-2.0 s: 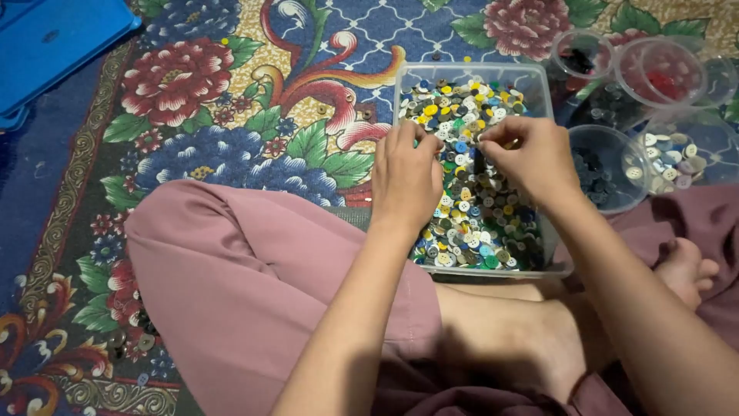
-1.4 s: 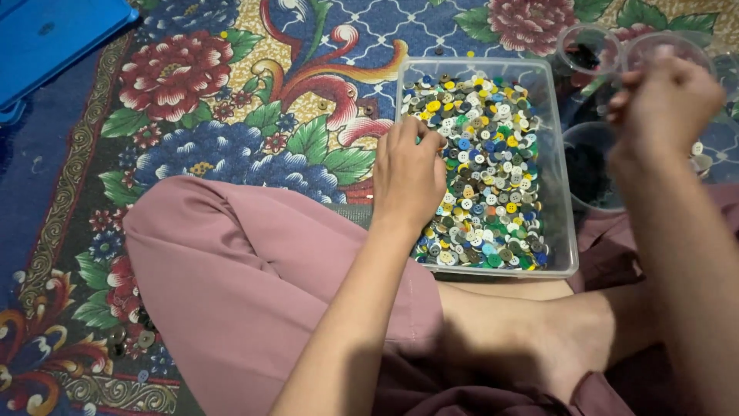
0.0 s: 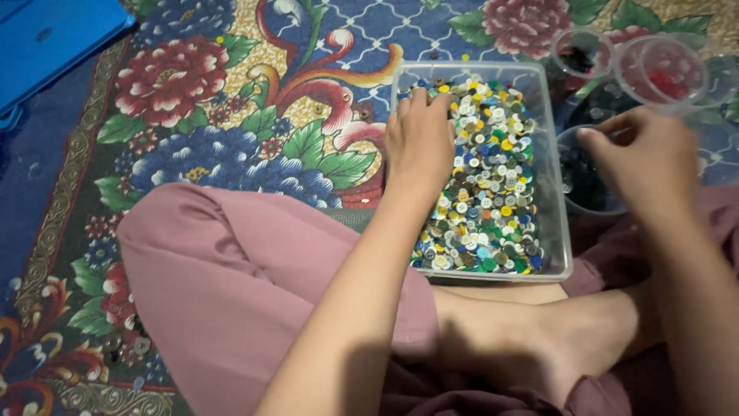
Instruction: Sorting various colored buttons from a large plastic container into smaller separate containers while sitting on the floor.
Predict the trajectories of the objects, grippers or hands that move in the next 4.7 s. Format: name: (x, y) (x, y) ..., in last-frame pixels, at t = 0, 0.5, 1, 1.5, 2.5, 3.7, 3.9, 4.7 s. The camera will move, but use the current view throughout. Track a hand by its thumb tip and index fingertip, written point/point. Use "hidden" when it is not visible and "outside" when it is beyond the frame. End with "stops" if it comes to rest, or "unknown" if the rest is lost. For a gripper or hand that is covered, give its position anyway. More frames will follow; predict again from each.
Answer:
left hand: (445, 125)/(444, 101) (451, 115)/(448, 122) (431, 118)/(429, 122) (424, 157)/(428, 157) (423, 202)/(435, 187) (454, 178)/(452, 180) (456, 169)/(457, 165) (433, 184)/(439, 154)
right hand: (588, 137)/(610, 139) (577, 126)/(577, 123) (497, 117)/(487, 101) (488, 98)/(488, 104) (475, 230)/(471, 229) (490, 180)/(482, 174) (487, 164)/(471, 168) (576, 148)/(569, 154)

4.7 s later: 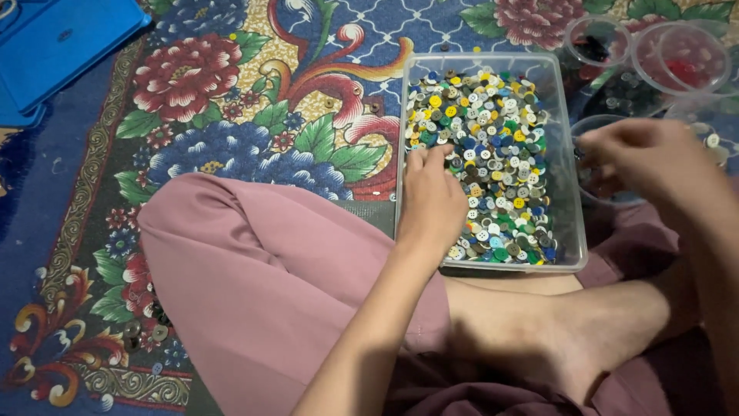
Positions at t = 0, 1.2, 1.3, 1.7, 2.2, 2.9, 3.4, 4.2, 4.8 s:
left hand: (444, 179)/(451, 149) (458, 144)/(442, 114) (449, 152)/(432, 114) (444, 188)/(453, 169) (463, 170)/(466, 156) (461, 115)/(457, 102) (457, 112)/(450, 108) (470, 119)/(470, 125) (453, 137)/(460, 127)
right hand: (591, 143)/(583, 150) (551, 114)/(530, 99) (551, 124)/(535, 113) (512, 185)/(505, 167) (493, 179)/(491, 171) (687, 62)/(702, 48) (598, 114)/(602, 92) (506, 125)/(508, 122) (646, 136)/(651, 131)

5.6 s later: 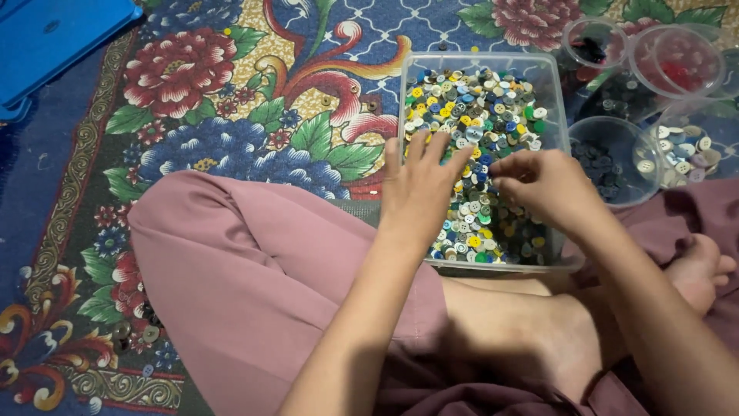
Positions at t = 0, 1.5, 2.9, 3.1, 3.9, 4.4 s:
handful of mixed buttons: hidden hidden hidden hidden (490, 233) (475, 214)
left hand: (444, 175)/(467, 145) (433, 179)/(446, 153) (434, 180)/(446, 156) (434, 182)/(446, 161) (458, 233)/(432, 219) (458, 213)/(451, 221)
right hand: (506, 188)/(494, 178) (664, 58)/(679, 42) (657, 56)/(666, 56) (692, 63)/(712, 38) (507, 238)/(521, 257) (472, 196)/(463, 215)

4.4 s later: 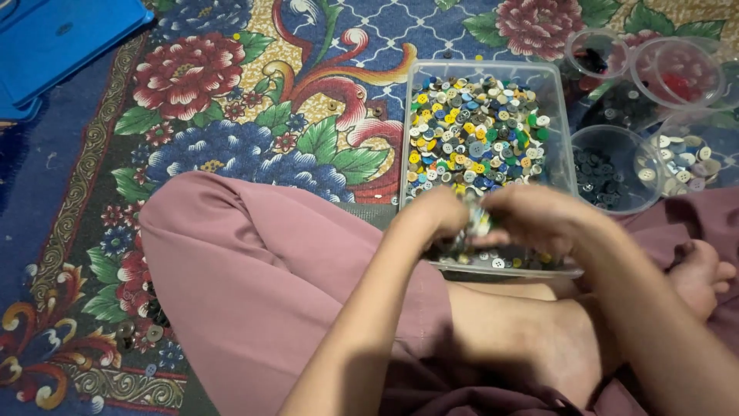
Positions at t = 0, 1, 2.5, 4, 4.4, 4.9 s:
left hand: (459, 218)/(451, 227) (427, 169)/(444, 149) (439, 169)/(442, 167) (433, 171)/(432, 164) (435, 170)/(434, 164) (434, 172)/(437, 155)
right hand: (473, 202)/(464, 220) (517, 181)/(511, 162) (479, 154)/(478, 151) (455, 168)/(459, 156) (456, 168)/(461, 163) (583, 113)/(579, 115)

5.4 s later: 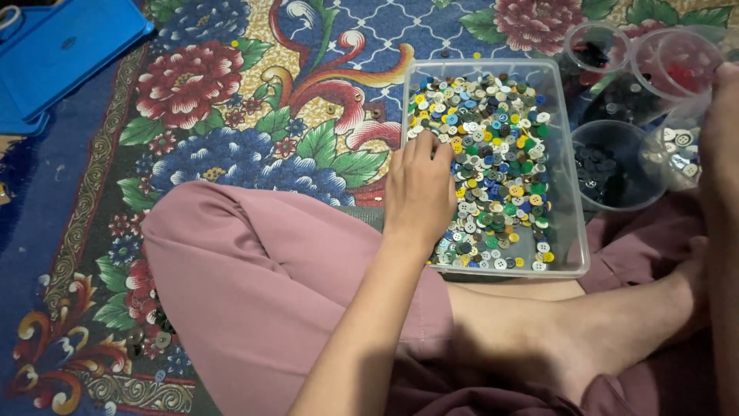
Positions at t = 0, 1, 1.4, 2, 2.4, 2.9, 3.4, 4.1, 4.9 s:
left hand: (443, 174)/(446, 156) (436, 182)/(443, 159) (433, 186)/(441, 168) (466, 167)/(435, 137) (454, 185)/(435, 144) (433, 174)/(440, 158) (434, 174)/(448, 157) (461, 160)/(464, 156) (439, 178)/(442, 141)
right hand: (728, 73)/(698, 74) (459, 180)/(457, 167) (456, 224)/(451, 229) (503, 183)/(519, 161) (500, 188)/(513, 155) (472, 172)/(465, 159) (470, 157)/(472, 151) (496, 139)/(493, 142) (496, 150)/(506, 114)

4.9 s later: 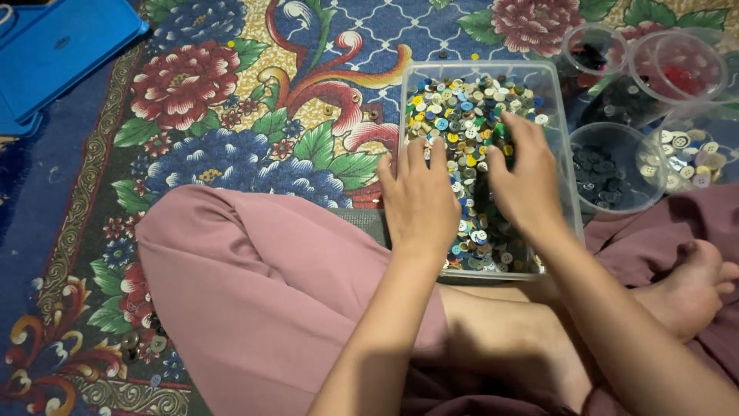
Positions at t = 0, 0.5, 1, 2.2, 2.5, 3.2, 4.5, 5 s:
small dark button: hidden hidden hidden (451, 140) (482, 124) hidden hidden hidden
left hand: (435, 178)/(438, 140) (443, 186)/(451, 164) (438, 177)/(445, 172) (434, 176)/(444, 173) (433, 173)/(445, 173) (432, 169)/(451, 176) (446, 181)/(424, 135) (500, 162)/(478, 138)
right hand: (492, 150)/(502, 113) (469, 141)/(460, 110) (452, 148)/(446, 127) (462, 149)/(455, 133) (486, 127)/(492, 124) (480, 168)/(486, 161) (513, 156)/(527, 138) (529, 120)/(510, 131)

